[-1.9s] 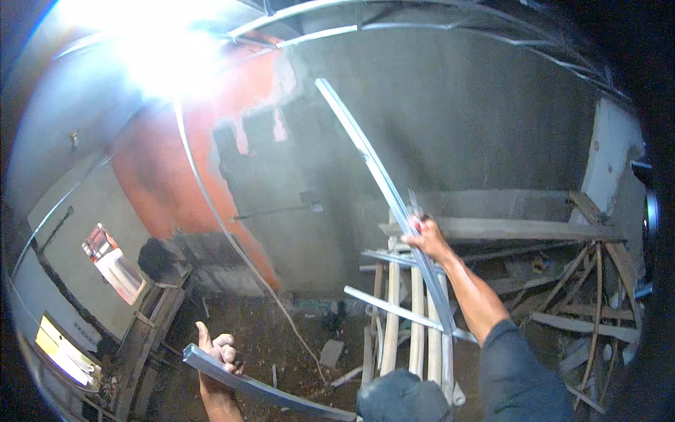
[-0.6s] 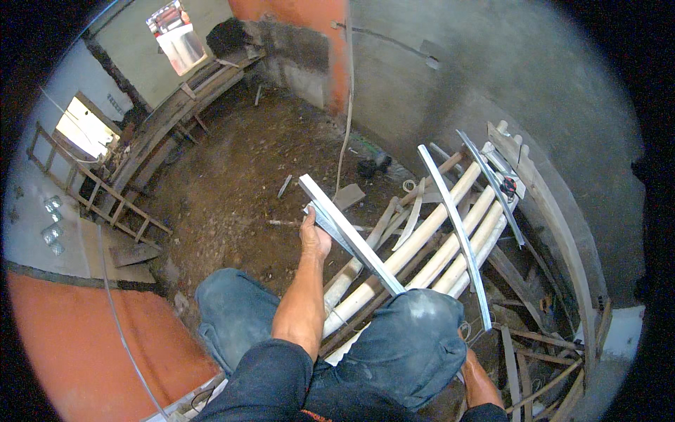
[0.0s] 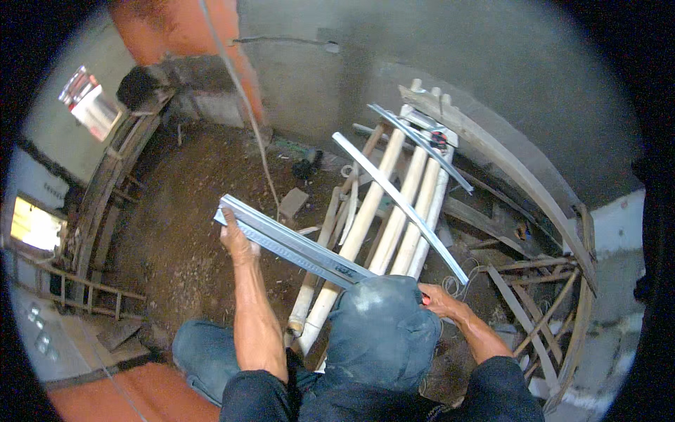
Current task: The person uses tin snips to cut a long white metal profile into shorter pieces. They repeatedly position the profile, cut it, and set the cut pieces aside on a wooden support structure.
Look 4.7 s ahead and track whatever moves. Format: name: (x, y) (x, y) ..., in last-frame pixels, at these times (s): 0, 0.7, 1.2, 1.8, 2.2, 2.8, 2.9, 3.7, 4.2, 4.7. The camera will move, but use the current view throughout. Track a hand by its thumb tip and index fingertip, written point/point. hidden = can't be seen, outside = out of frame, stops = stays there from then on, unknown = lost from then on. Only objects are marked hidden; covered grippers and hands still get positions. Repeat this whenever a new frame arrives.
red-handled tin snips: (425, 300) (433, 285) (436, 275) (435, 271) (435, 271) (501, 275) (497, 266) (496, 255) (501, 245) (505, 235)
long white metal profile: (311, 249) (326, 222) (330, 219) (331, 220) (323, 222) (428, 217) (435, 219) (489, 212) (483, 214) (475, 196)
medium metal profile with black print: (295, 254) (310, 232) (316, 230) (320, 234) (309, 233) (358, 233) (369, 236) (390, 241) (383, 245) (383, 224)
left hand: (223, 211)/(234, 203) (232, 187)/(250, 175) (219, 198)/(243, 173) (212, 206)/(246, 177) (209, 203)/(234, 180) (207, 215)/(220, 208) (227, 212)/(239, 212) (277, 245)/(277, 240) (280, 246)/(281, 241) (279, 244)/(282, 238)
right hand: (413, 308)/(412, 295) (426, 299)/(427, 285) (430, 291)/(427, 275) (431, 290)/(431, 271) (433, 285)/(431, 272) (481, 269)/(486, 269) (478, 259)/(479, 247) (457, 261)/(464, 204) (463, 292)/(469, 211) (473, 211)/(468, 204)

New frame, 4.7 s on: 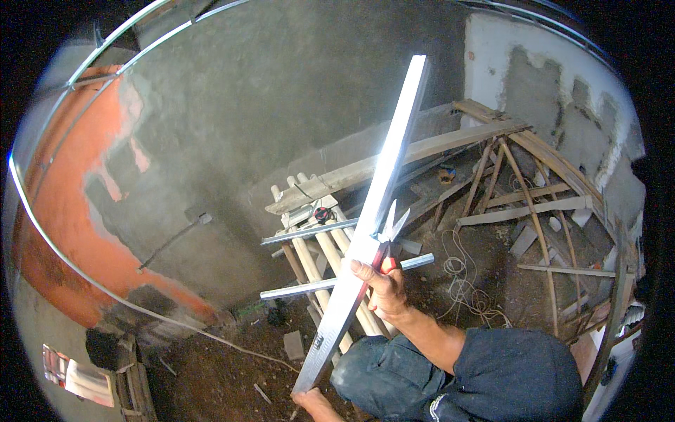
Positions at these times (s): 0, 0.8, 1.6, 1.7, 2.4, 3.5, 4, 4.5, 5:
red-handled tin snips: (389, 249) (381, 250) (386, 261) (386, 261) (376, 244) (324, 314) (320, 324) (330, 328) (331, 329)
long white metal profile: (367, 232) (353, 224) (364, 226) (364, 227) (342, 219) (272, 304) (285, 315) (300, 317) (301, 317)
medium metal profile with black print: (337, 314) (333, 312) (341, 318) (340, 318) (328, 314) (302, 375) (291, 352) (296, 381) (299, 378)
left hand: (303, 384)/(301, 379) (300, 383)/(303, 378) (313, 384)/(312, 384) (313, 384)/(312, 384) (312, 384)/(300, 387) (306, 356)/(297, 345) (300, 365)/(286, 349) (313, 371)/(290, 355) (315, 370)/(294, 357)
right hand: (353, 267)/(351, 262) (358, 278)/(351, 264) (374, 284)/(344, 258) (374, 284)/(344, 257) (341, 269)/(336, 248) (329, 321)/(346, 316) (333, 329)/(349, 326) (341, 331)/(357, 328) (346, 333)/(356, 330)

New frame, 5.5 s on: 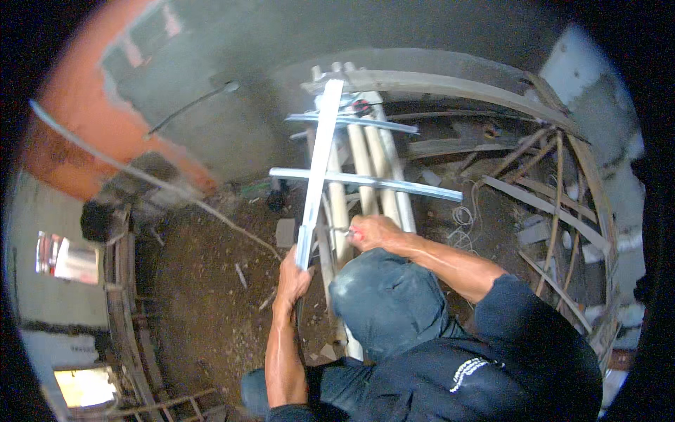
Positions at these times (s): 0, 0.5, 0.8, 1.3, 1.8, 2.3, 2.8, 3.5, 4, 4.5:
red-handled tin snips: (346, 232) (333, 216) (344, 194) (357, 206) (381, 209) (363, 228) (311, 207) (270, 244) (275, 246) (285, 245)
long white metal profile: (310, 216) (301, 199) (250, 160) (318, 49) (246, 180) (265, 225) (245, 229) (229, 249) (238, 250) (247, 248)
medium metal profile with black print: (302, 258) (281, 282) (256, 236) (310, 95) (348, 200) (361, 228) (295, 237) stops
left hand: (312, 268)/(305, 250) (309, 245)/(285, 228) (275, 222)/(252, 199) (353, 95)/(302, 94) (244, 206)/(230, 196) (261, 247)/(262, 256) (253, 246)/(256, 249) (237, 260)/(234, 268) (248, 259)/(240, 267) (256, 257)/(245, 264)
right hand: (351, 239)/(357, 233) (336, 244)/(329, 227) (332, 223)/(328, 206) (324, 215)/(330, 185) (382, 214)/(383, 204) (370, 233)/(372, 221) (314, 209)/(336, 224) (290, 256)/(297, 245) (290, 258)/(300, 248) (297, 255)/(309, 247)

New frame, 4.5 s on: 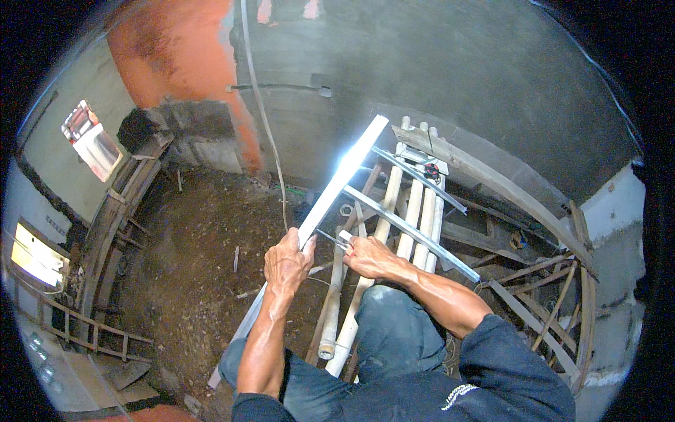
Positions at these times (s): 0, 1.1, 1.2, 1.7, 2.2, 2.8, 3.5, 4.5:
red-handled tin snips: (340, 243) (334, 247) (338, 244) (330, 242) (333, 243) (327, 238) (328, 242) (334, 247)
long white metal profile: (310, 227) (294, 221) (288, 220) (302, 224) (308, 224) (297, 215) (302, 221) (307, 227)
left hand: (314, 238)/(298, 240) (295, 227)/(287, 232) (288, 223)/(287, 230) (298, 231)/(296, 239) (305, 231)/(296, 239) (289, 220)/(304, 238) (293, 223)/(301, 248) (311, 246)/(305, 251)
right hand: (347, 256)/(356, 255) (342, 263)/(348, 272) (345, 260)/(350, 265) (342, 256)/(347, 256) (344, 253)/(350, 258) (339, 251)/(343, 247) (342, 254)/(347, 252) (343, 263)/(348, 259)

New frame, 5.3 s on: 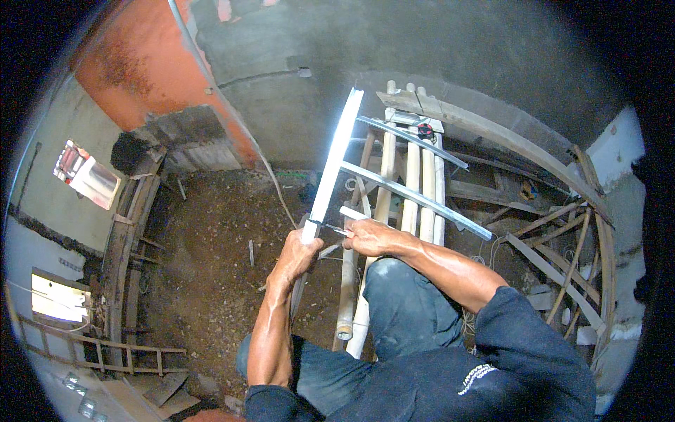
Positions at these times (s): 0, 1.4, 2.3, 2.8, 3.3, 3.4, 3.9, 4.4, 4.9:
red-handled tin snips: (340, 231) (341, 255) (348, 255) (351, 253) (356, 249) (367, 199) (391, 161) (398, 222) (375, 214)
long white metal profile: (314, 222) (317, 258) (327, 267) (329, 279) (317, 287) (314, 282) (336, 258) (277, 254) (283, 192)
short white metal profile: hidden hidden hidden hidden hidden (301, 218) (379, 158) (396, 216) (410, 220)
left hand: (319, 242)/(315, 244) (299, 213)/(323, 222) (312, 222)/(333, 234) (314, 229)/(334, 248) (309, 228)/(323, 242) (311, 225)/(323, 239) (341, 207)/(338, 212) (206, 187)/(230, 184) (171, 140)/(173, 135)
right hand: (347, 243)/(354, 241) (349, 264)/(355, 260) (358, 267)/(361, 260) (362, 265)/(366, 260) (366, 249)/(371, 243) (360, 221)/(373, 220) (381, 176)/(389, 170) (406, 229)/(409, 220) (372, 227)/(376, 205)

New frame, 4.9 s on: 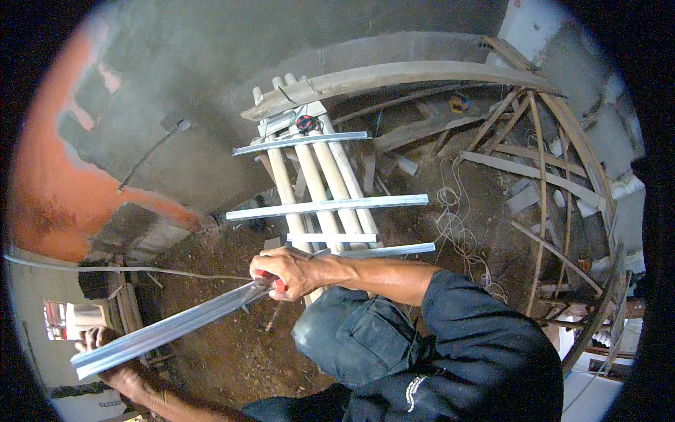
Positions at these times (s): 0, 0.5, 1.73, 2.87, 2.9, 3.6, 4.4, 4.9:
red-handled tin snips: (266, 285) (300, 205) (234, 183) (224, 265) (225, 264) (270, 236) (272, 234) (276, 230)
long white metal profile: (174, 328) (183, 343) (177, 274) (172, 274) (170, 273) (160, 233) (164, 235) (171, 230)
medium silver metal profile: (329, 205) (325, 206) (224, 172) (186, 239) (184, 238) (182, 202) (185, 207) (190, 204)
left hand: (91, 337)/(90, 330) (142, 343)/(154, 332) (161, 239)/(163, 242) (136, 238)/(142, 233) (135, 238)/(141, 233) (125, 219)/(130, 210) (124, 230)/(131, 220) (133, 227)/(137, 216)
right hand: (272, 296)/(261, 276) (304, 223)/(301, 208) (216, 209)/(223, 204) (219, 292)/(223, 278) (221, 291)/(225, 277) (272, 263)/(275, 246) (278, 261)/(274, 246) (280, 254)/(279, 241)

